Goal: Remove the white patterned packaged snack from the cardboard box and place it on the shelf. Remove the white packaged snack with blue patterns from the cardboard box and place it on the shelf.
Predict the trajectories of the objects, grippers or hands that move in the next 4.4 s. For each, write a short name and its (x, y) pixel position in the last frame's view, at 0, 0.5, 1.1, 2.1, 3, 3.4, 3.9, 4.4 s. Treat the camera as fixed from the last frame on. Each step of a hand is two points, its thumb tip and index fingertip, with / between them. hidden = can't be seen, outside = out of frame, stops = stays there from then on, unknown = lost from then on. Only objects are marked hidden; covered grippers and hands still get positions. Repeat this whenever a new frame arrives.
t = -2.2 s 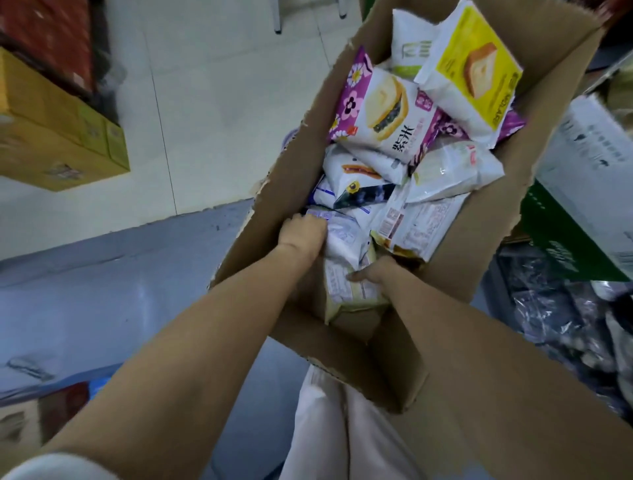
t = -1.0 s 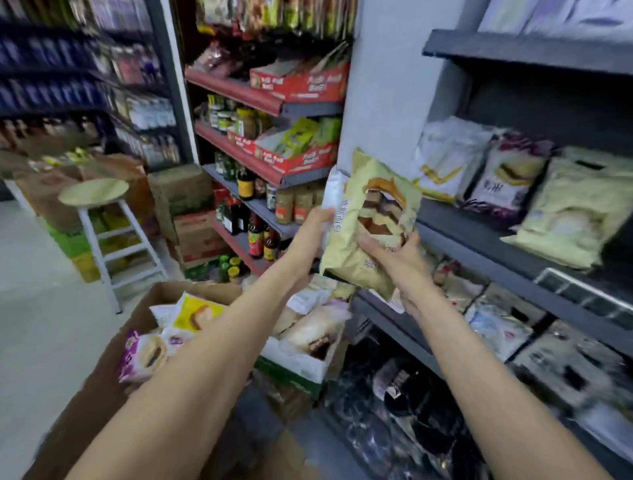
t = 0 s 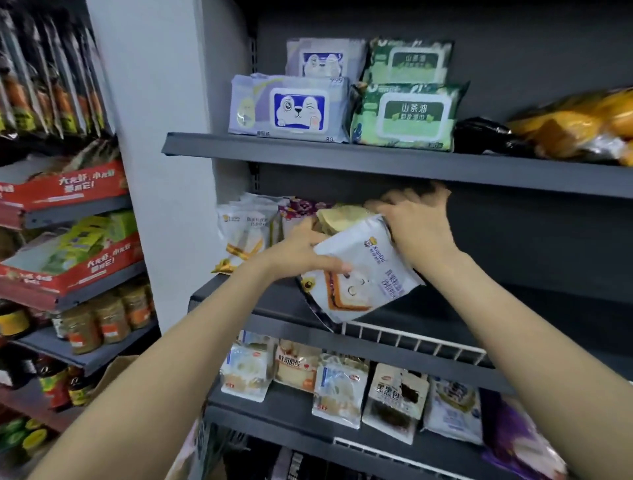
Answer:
beige chocolate cake packet: (346, 217) (449, 223) (465, 220) (441, 259) (424, 243) (426, 242) (415, 246) (415, 246)
white blueberry toast packet: (360, 271) (406, 254) (408, 247) (392, 225) (469, 256) (496, 251) (472, 260) (472, 260)
left hand: (354, 270)/(350, 263) (407, 248)/(400, 244) (407, 237)/(396, 238) (388, 213)/(360, 222) (434, 249)/(442, 217) (431, 235)/(425, 221) (251, 300)/(249, 303) outside
right hand: (389, 217)/(368, 201) (438, 232)/(456, 196) (463, 217)/(466, 218) (417, 204)/(408, 205) (483, 263)/(497, 220) (466, 247)/(453, 223) (276, 299)/(265, 300) outside

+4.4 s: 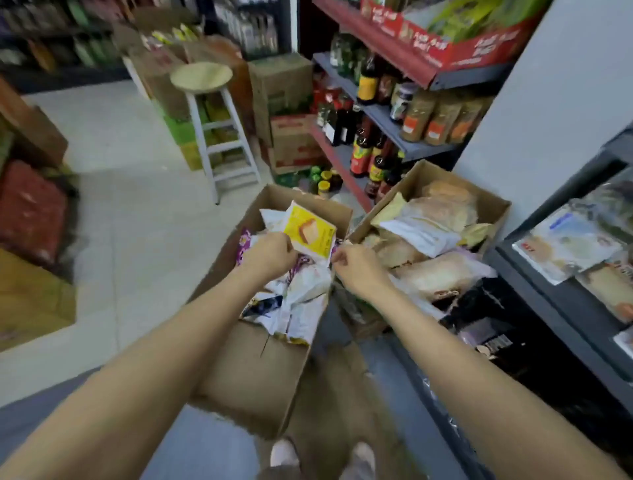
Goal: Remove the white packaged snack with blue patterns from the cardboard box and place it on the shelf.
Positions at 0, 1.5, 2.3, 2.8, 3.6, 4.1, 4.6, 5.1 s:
white blueberry toast packet: (265, 302) (268, 206) outside outside hidden hidden hidden hidden
translucent white and yellow bread packet: (309, 283) (316, 197) outside outside hidden hidden hidden hidden
left hand: (290, 249)/(287, 253) (272, 194)/(273, 207) outside outside unknown
right hand: (336, 263)/(332, 264) (350, 190)/(347, 176) outside outside unknown

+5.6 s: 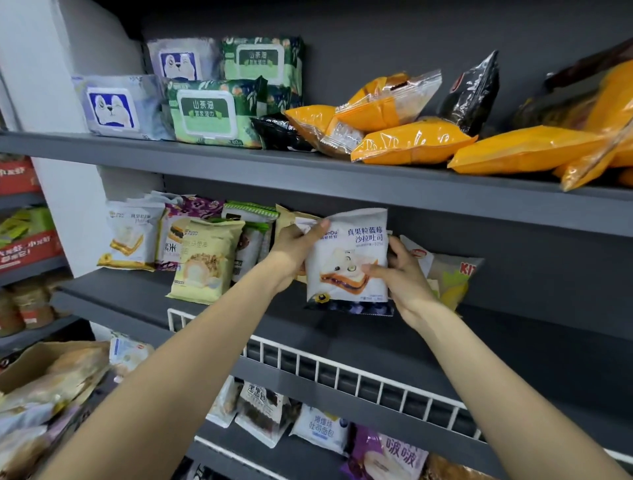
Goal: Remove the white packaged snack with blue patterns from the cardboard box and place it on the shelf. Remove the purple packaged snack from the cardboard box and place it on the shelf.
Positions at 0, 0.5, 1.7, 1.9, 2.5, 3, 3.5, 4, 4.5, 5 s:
white blueberry toast packet: (348, 261) (357, 262) hidden hidden hidden hidden hidden hidden hidden (364, 275)
purple rice bread packet: hidden hidden outside outside outside outside outside outside outside (61, 317)
left hand: (328, 221)/(325, 233) (342, 250)/(331, 234) outside outside outside outside outside outside outside (13, 271)/(14, 297)
right hand: (359, 269)/(366, 238) (368, 266)/(378, 248) outside outside outside outside outside outside outside (48, 287)/(76, 277)

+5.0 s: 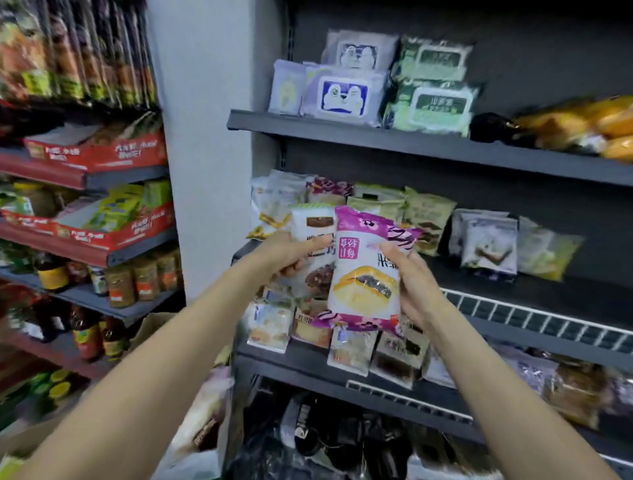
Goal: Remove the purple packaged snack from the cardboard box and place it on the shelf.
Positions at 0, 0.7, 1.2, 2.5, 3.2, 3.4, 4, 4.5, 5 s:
purple rice bread packet: (368, 271) (432, 228) (426, 228) (323, 213) (315, 185) (305, 197) (325, 224) stops
green and white chocolate bread packet: (311, 252) (374, 233) (370, 247) stops
left hand: (335, 233)/(313, 256) (371, 220)/(368, 222) (372, 232)/(339, 207) (326, 218)/(306, 197) (308, 184)/(311, 191) (307, 193)/(284, 196) (327, 228)/(302, 189) (283, 238)/(280, 228) outside
right hand: (377, 245)/(367, 240) (444, 207)/(445, 208) (439, 205)/(444, 209) (333, 214)/(350, 185) (311, 196)/(343, 171) (328, 205)/(352, 186) (343, 219)/(356, 201) (314, 236)/(301, 230) (122, 452)/(117, 458)

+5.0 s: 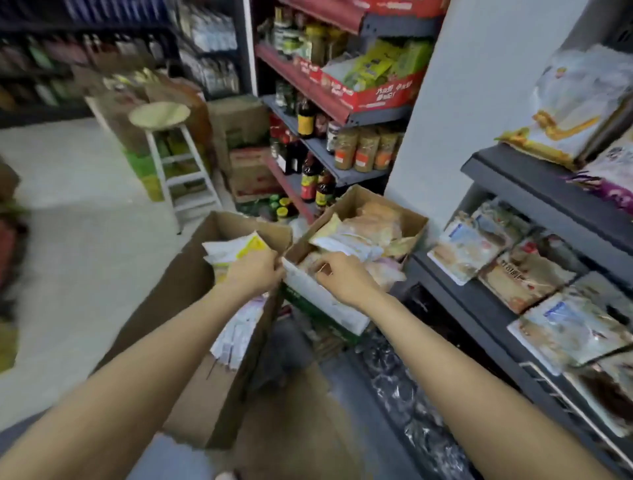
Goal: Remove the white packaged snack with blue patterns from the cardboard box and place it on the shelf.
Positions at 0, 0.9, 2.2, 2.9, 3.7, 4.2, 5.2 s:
white and blue MOLAFEI packet: hidden (208, 326) (426, 171) (508, 38) (590, 64) outside outside
white toast packet with gold trim: (233, 341) (237, 341) (495, 148) (598, 85) (571, 100) (557, 108) (557, 108)
left hand: (283, 265)/(273, 270) (207, 332)/(216, 309) (453, 139)/(460, 153) (508, 11)/(491, 8) (593, 23)/(585, 31) outside outside
right hand: (320, 272)/(315, 274) (235, 340)/(245, 324) (497, 135)/(499, 151) (601, 96)/(619, 101) outside outside outside

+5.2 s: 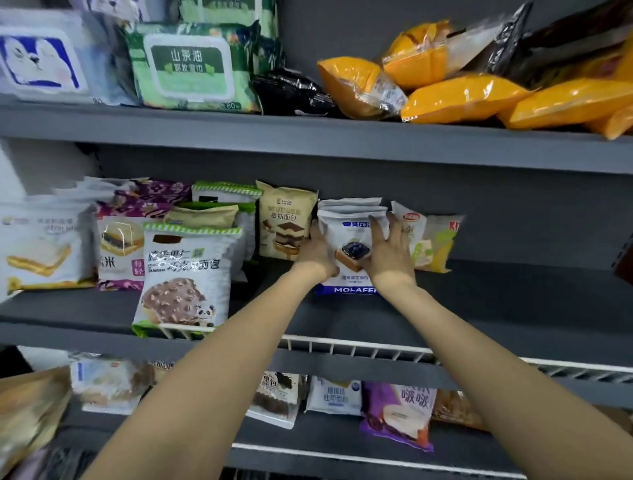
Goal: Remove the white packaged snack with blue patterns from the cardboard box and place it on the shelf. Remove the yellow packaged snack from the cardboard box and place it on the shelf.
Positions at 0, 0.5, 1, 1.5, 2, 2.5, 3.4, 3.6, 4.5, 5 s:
yellow MOLAFEI toast packet: hidden outside outside outside outside outside (95, 318) (110, 271) (51, 243) (71, 256)
left hand: (334, 270)/(314, 224) (153, 348)/(155, 355) outside outside outside outside outside outside outside outside
right hand: (357, 255)/(374, 215) (201, 342)/(191, 329) outside outside outside outside (45, 349)/(80, 314) (104, 277)/(97, 235) outside/(13, 207) (24, 248)/(40, 218)

